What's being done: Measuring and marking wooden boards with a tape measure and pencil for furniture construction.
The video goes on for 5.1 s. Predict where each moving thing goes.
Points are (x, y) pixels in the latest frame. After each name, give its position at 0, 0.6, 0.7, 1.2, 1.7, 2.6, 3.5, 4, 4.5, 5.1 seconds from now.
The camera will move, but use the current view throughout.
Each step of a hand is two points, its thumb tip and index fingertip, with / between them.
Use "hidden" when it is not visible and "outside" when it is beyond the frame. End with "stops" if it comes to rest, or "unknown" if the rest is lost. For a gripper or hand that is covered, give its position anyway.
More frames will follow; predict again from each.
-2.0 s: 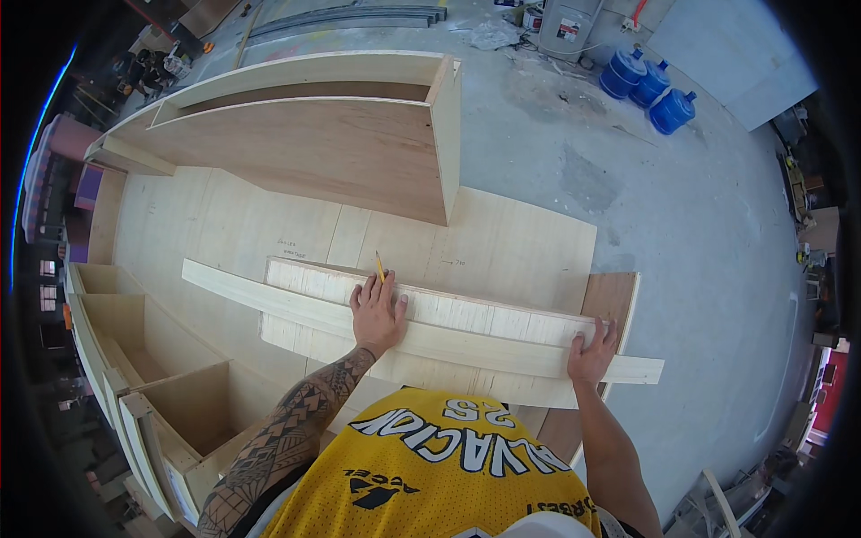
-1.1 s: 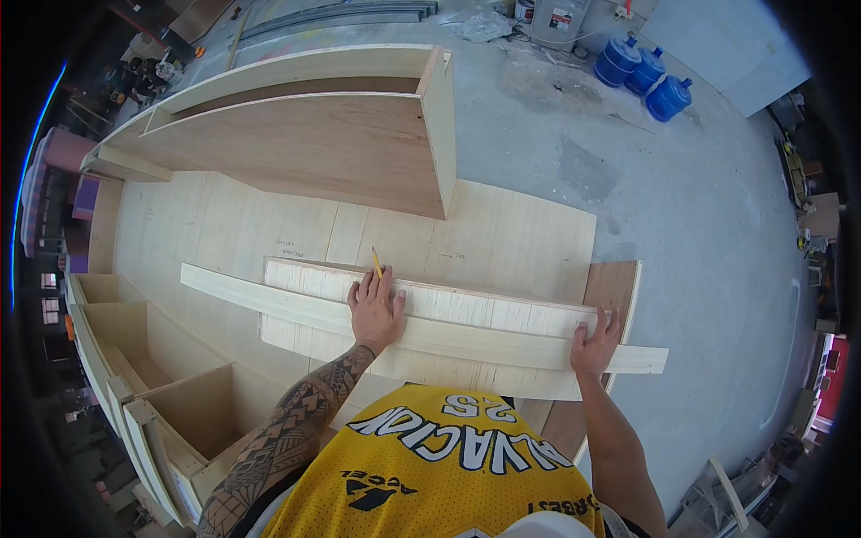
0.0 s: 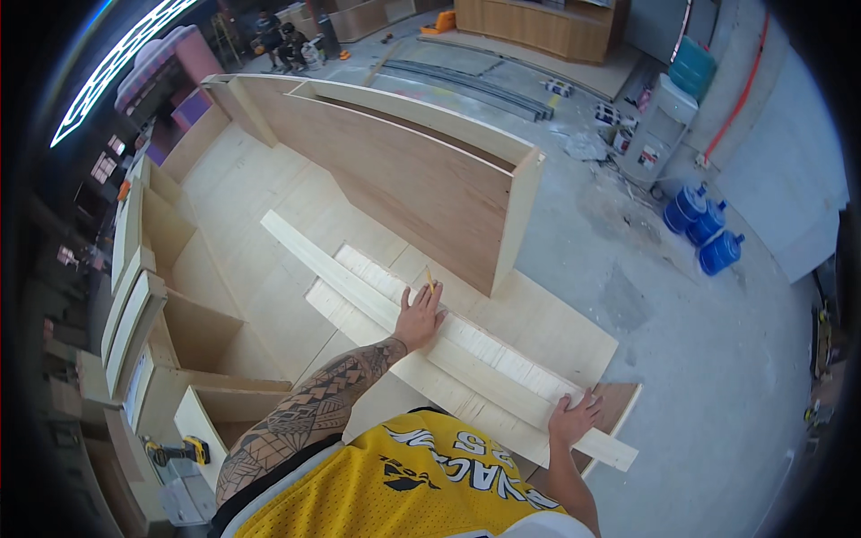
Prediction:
yellow pencil: (429, 278) hidden hidden hidden hidden hidden (88, 222) (101, 207) hidden hidden
left hand: (444, 309)/(438, 280) (399, 425)/(402, 408) (384, 434)/(384, 425) (362, 456)/(363, 450) (348, 417)/(350, 417) (66, 355)/(61, 336) (69, 251)/(66, 243) (90, 219)/(94, 212) (218, 129)/(221, 123) (236, 232)/(235, 236)
right hand: (569, 394)/(592, 385) (569, 391)/(592, 382) (570, 388)/(593, 380) (586, 389)/(612, 382) (457, 416)/(477, 400) (401, 310)/(413, 288) (381, 291)/(409, 284) (395, 301)/(425, 302) (397, 324)/(425, 319) (375, 292)/(394, 292)

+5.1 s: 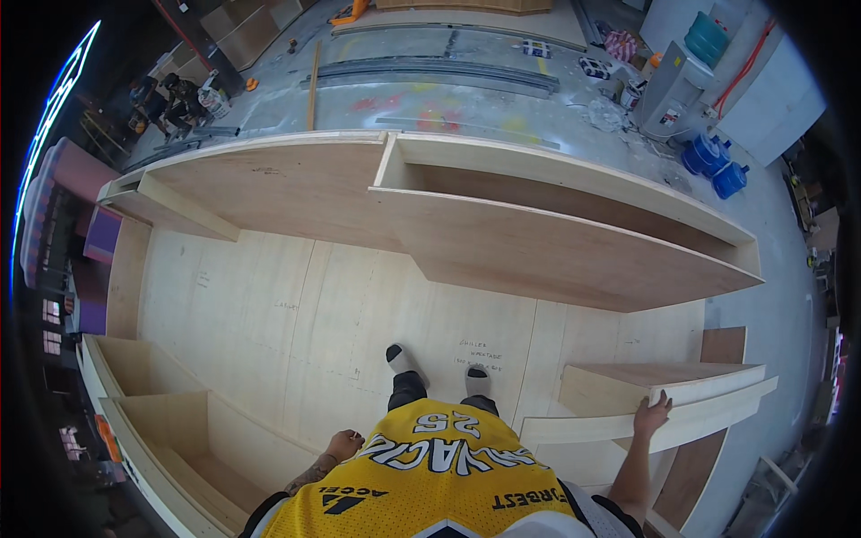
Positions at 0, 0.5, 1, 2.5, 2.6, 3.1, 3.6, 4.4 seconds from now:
yellow pencil: hidden (303, 261) (287, 136) (286, 147) stops
left hand: (364, 434)/(360, 436) (308, 253)/(312, 247) (296, 127)/(299, 118) (292, 145)/(297, 144) stops
right hand: (647, 396)/(666, 387) (570, 362)/(591, 352) (592, 200)/(608, 186) (530, 205)/(533, 190) (529, 205)/(532, 189) (525, 201)/(533, 180) stops

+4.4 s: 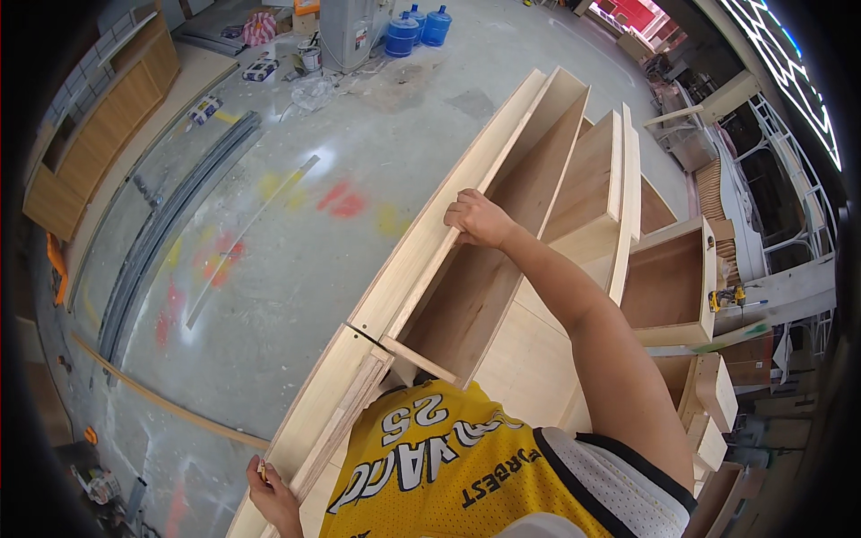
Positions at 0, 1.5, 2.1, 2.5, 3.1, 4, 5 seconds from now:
yellow pencil: (262, 469) (273, 481) (276, 481) (272, 479) (262, 472) (238, 473) (259, 461)
left hand: (266, 463)/(257, 456) (273, 469)/(267, 462) (278, 469)/(287, 476) (274, 468)/(285, 480) (262, 461)/(272, 473) (239, 462)/(244, 472) (258, 455)/(259, 458)
right hand: (456, 242)/(456, 222) (474, 227)/(459, 216) (480, 224)/(462, 216) (476, 226)/(461, 218) (461, 230)/(450, 216) (680, 507)/(667, 515) (449, 283)/(458, 277)

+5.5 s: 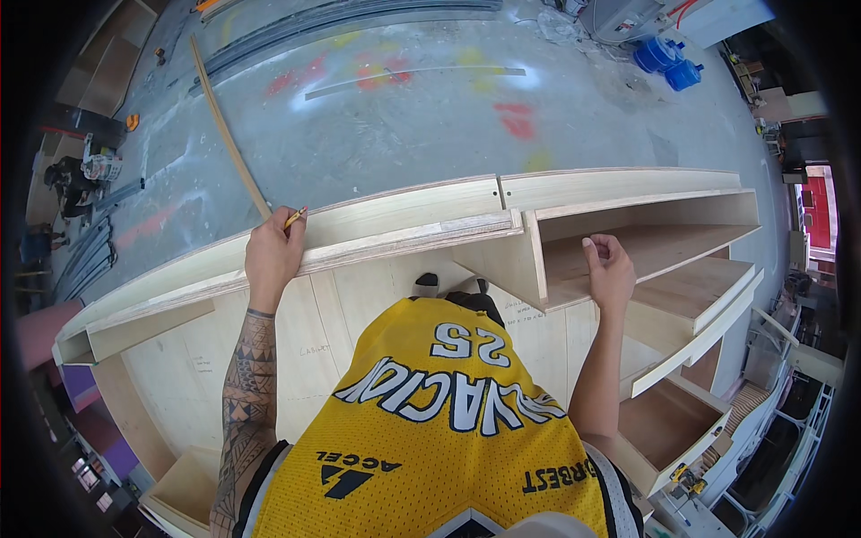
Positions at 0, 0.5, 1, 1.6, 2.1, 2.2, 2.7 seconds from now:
yellow pencil: (292, 219) (292, 225) (290, 223) (314, 213) stops

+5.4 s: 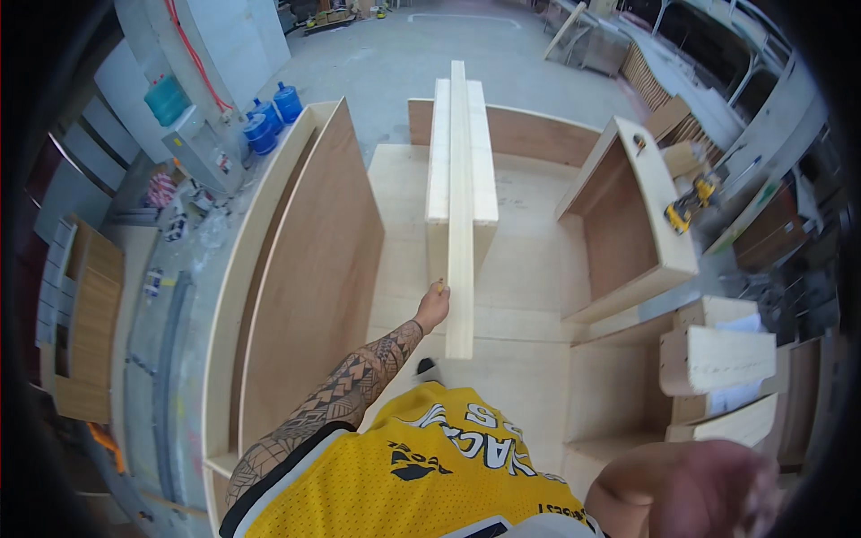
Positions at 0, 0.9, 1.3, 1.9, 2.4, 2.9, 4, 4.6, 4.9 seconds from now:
yellow pencil: (441, 282) (268, 286) (222, 395) (222, 418) (198, 363) (386, 259) (394, 135) (400, 219) (414, 191)
long narrow plywood strip: (461, 188) (325, 148) (285, 162) (286, 160) (298, 142) stops
plywood box with a rounded corner: (457, 175) (457, 175) (457, 175) (457, 175) (458, 179) (426, 186) (452, 188) (456, 197) (471, 190)
left hand: (447, 282)/(443, 279) (275, 276)/(285, 300) (222, 380)/(234, 404) (223, 401)/(234, 414) (202, 354)/(206, 356) (400, 258)/(383, 247) (411, 129)/(396, 138) (420, 216)/(405, 208) (428, 184)/(414, 176)
right hand: outside (490, 290)/(494, 291) (491, 228)/(494, 234) (476, 227)/(476, 237) (488, 228)/(486, 238) (462, 210)/(454, 219) (469, 227)/(468, 231) (482, 156)/(479, 169) (483, 208)/(491, 216)

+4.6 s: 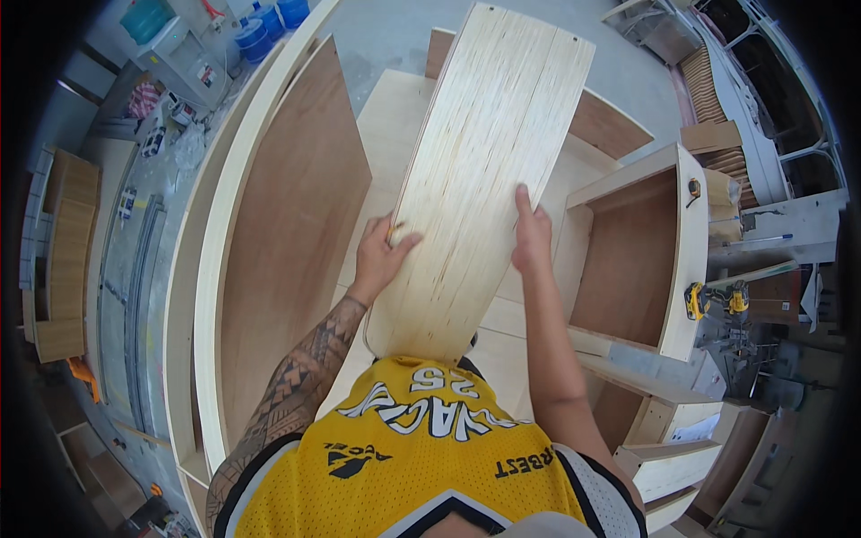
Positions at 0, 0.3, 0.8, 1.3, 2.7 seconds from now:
yellow pencil: (393, 231) (419, 195) (417, 191) hidden (410, 224)
plywood box with a rounded corner: (474, 182) (488, 178) (483, 181) (503, 196) (489, 180)
left hand: (419, 236)/(403, 215) (440, 194)/(425, 171) (433, 194)/(426, 180) (454, 205)/(453, 190) (427, 221)/(402, 201)
right hand: (523, 181)/(512, 187) (501, 242)/(508, 243) (513, 211)/(510, 228) (522, 232)/(514, 252) (675, 190)/(690, 192)

